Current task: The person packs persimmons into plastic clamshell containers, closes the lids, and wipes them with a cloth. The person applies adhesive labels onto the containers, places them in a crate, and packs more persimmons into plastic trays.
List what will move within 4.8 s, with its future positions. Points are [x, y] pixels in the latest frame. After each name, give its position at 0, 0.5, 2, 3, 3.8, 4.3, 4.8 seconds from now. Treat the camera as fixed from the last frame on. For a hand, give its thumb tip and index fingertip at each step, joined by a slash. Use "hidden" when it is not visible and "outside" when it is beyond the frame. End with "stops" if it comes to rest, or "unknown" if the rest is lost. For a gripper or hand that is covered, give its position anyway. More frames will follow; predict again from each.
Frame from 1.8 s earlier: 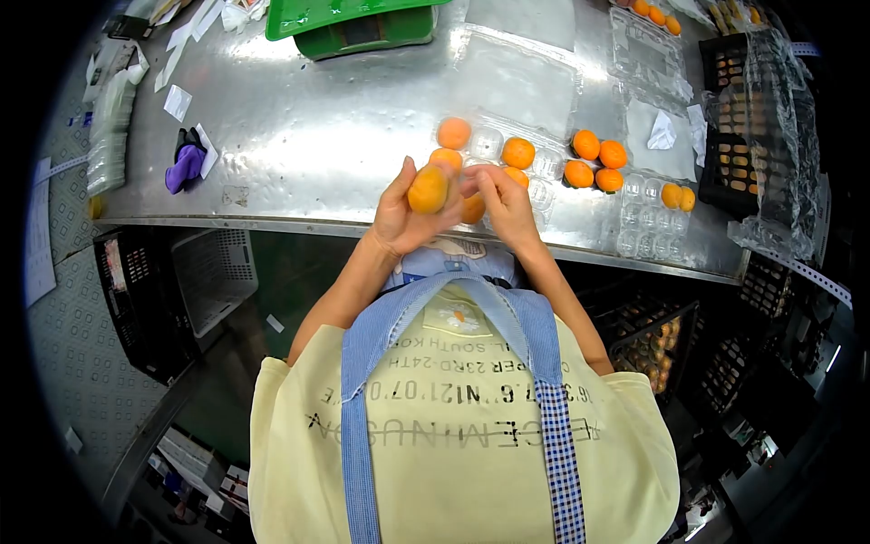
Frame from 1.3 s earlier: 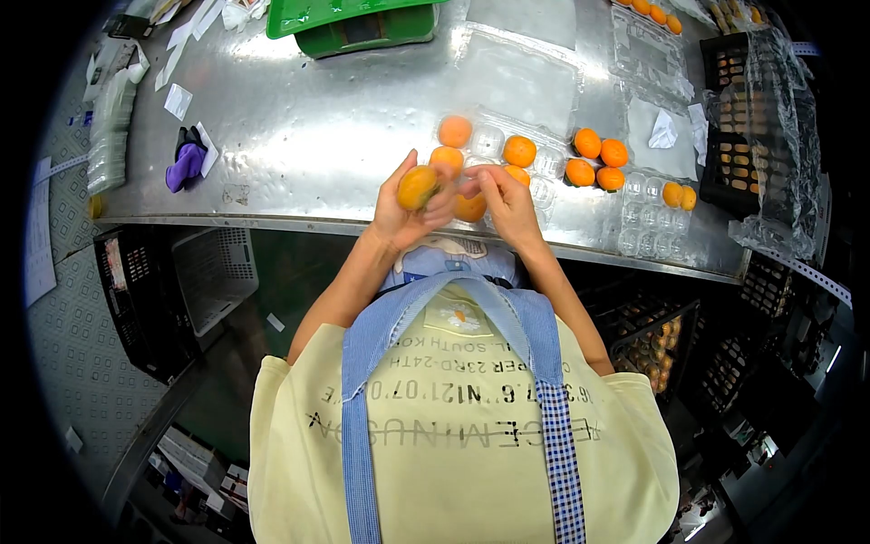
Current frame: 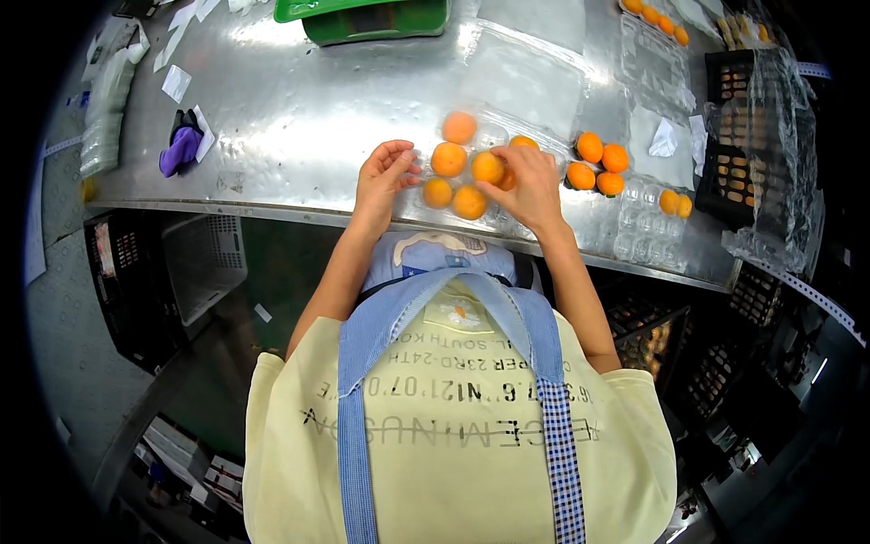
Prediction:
orange persimmon: [449, 159] [449, 159] [447, 160] [447, 159] [433, 150] [450, 166] [443, 157]
left hand: [409, 154]/[412, 146] [411, 156]/[415, 150] [445, 179]/[447, 142] [449, 172]/[442, 142] [416, 144]/[438, 134] [437, 156]/[455, 148] [454, 172]/[439, 137]
right hand: [485, 183]/[497, 153] [485, 185]/[489, 156] [462, 125]/[472, 109] [458, 135]/[446, 110] [455, 132]/[456, 107] [460, 147]/[448, 137] [471, 168]/[474, 150]

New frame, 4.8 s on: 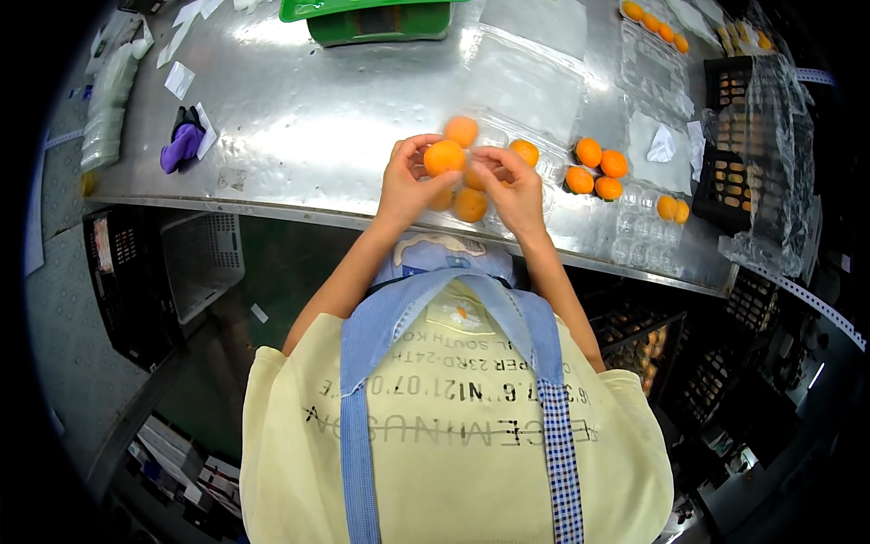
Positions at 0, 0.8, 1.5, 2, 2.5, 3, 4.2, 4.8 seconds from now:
orange persimmon: [444, 159] [501, 165] [568, 173] [547, 154] [495, 142] stops
small yellow-orange persimmon: [440, 197] [440, 197] [441, 196] [438, 180] [430, 177] [436, 179] [458, 176] [438, 196]
left hand: [455, 174]/[441, 139] [436, 167]/[436, 148] [438, 211]/[446, 181] [441, 194]/[435, 165] [433, 190]/[428, 163] [432, 173]/[439, 161] [442, 169]/[445, 164] [418, 187]/[417, 182]
right hand: [472, 170]/[475, 152] [497, 185]/[515, 149] [563, 187]/[586, 160] [544, 170]/[560, 141] [494, 155]/[501, 128] [490, 145]/[496, 130] [456, 193]/[470, 163] [441, 212]/[446, 187]

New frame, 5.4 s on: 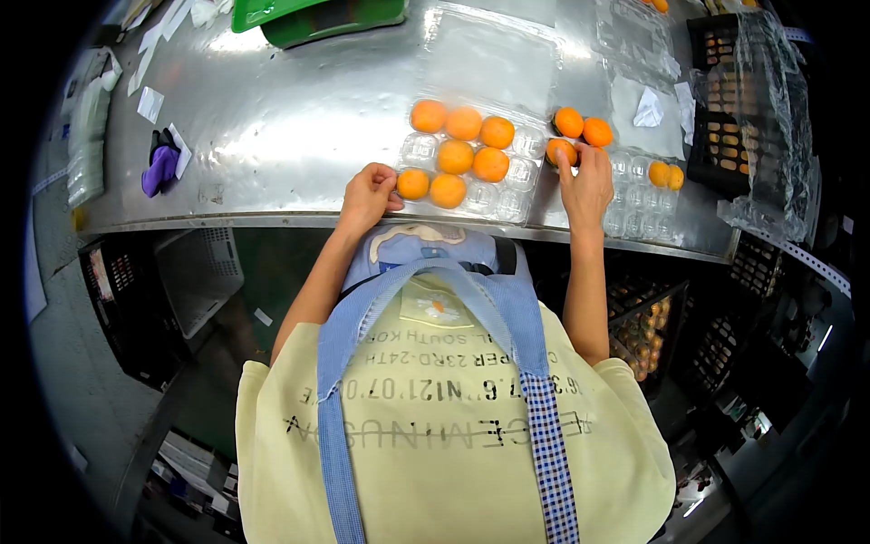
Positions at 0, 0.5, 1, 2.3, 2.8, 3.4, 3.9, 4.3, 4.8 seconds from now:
deep orange persimmon: [561, 152] [559, 166] [537, 178] [524, 172] stops
deep orange persimmon: [568, 122] [568, 122] [568, 122] [571, 123] [574, 133] [432, 153] [417, 151] stops
right hand: [557, 152]/[578, 145] [551, 172]/[576, 156] [539, 193]/[553, 162] [562, 140]/[580, 119] [564, 149]/[585, 118] [433, 177]/[441, 132] [417, 171]/[420, 136] [428, 166]/[433, 137] [434, 160]/[433, 135]

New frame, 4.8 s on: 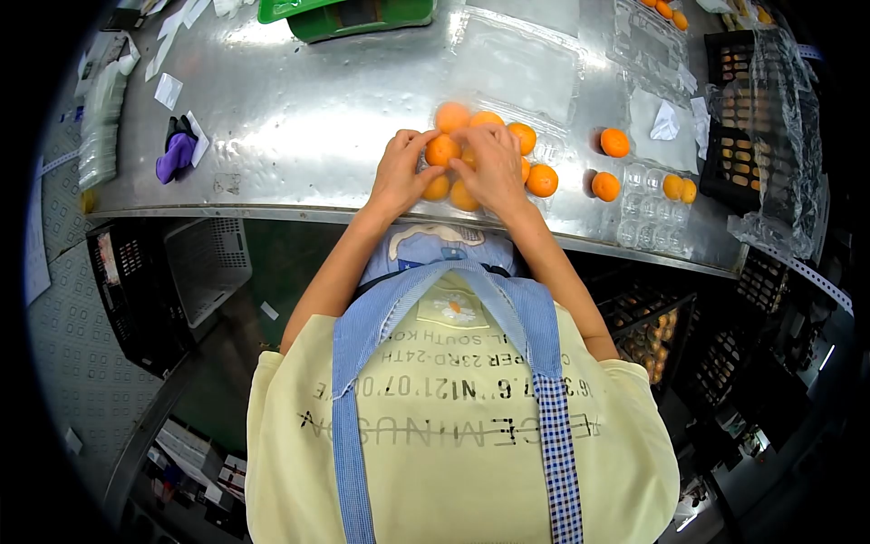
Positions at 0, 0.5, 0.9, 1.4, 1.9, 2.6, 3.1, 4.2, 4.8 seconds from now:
deep orange persimmon: [605, 186] [605, 186] [605, 186] [605, 186] [612, 183] [551, 212] [546, 206] stops
deep orange persimmon: [614, 143] [614, 143] [614, 143] [614, 143] [614, 143] [614, 143] [614, 143] [573, 146] [560, 142]
left hand: [440, 171]/[437, 134] [439, 170]/[439, 133] [442, 170]/[446, 134] [446, 169]/[451, 133] [420, 152]/[422, 142] [428, 164]/[428, 152] stops
right hand: [457, 162]/[458, 138] [457, 164]/[459, 142] [517, 146]/[518, 132] [629, 179]/[636, 172] [599, 191]/[621, 173] [549, 229]/[562, 198] [548, 220]/[560, 193] [575, 165]/[582, 130] [566, 159]/[562, 126]

